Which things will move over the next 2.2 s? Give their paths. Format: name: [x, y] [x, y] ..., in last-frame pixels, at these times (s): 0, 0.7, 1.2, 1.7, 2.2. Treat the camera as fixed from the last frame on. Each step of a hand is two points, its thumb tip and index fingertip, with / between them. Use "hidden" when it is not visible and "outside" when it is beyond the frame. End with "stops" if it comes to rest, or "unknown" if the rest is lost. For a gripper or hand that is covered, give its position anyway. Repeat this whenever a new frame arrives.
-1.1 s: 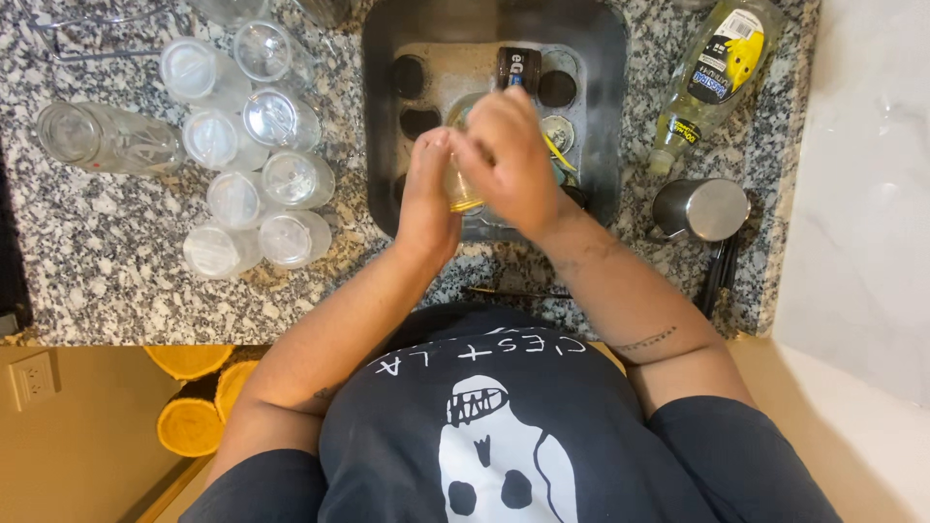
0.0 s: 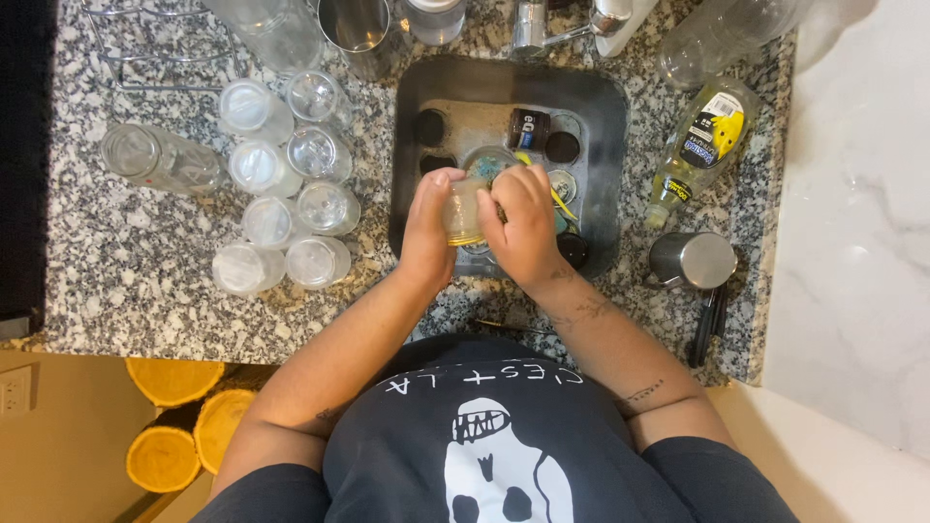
small glass jar with yellow rim: [465, 212] [469, 222] [473, 219] [475, 229] [466, 227]
dark scouring pad: [500, 211] [532, 192] [511, 210] [515, 217] hidden
left hand: [436, 176]/[454, 175] [428, 190]/[468, 177] [456, 185]/[468, 179] [457, 192]/[472, 195] [454, 189]/[461, 196]
right hand: [487, 188]/[494, 215] [509, 173]/[522, 199] [494, 193]/[499, 211] [490, 199]/[502, 223] [466, 222]/[484, 244]

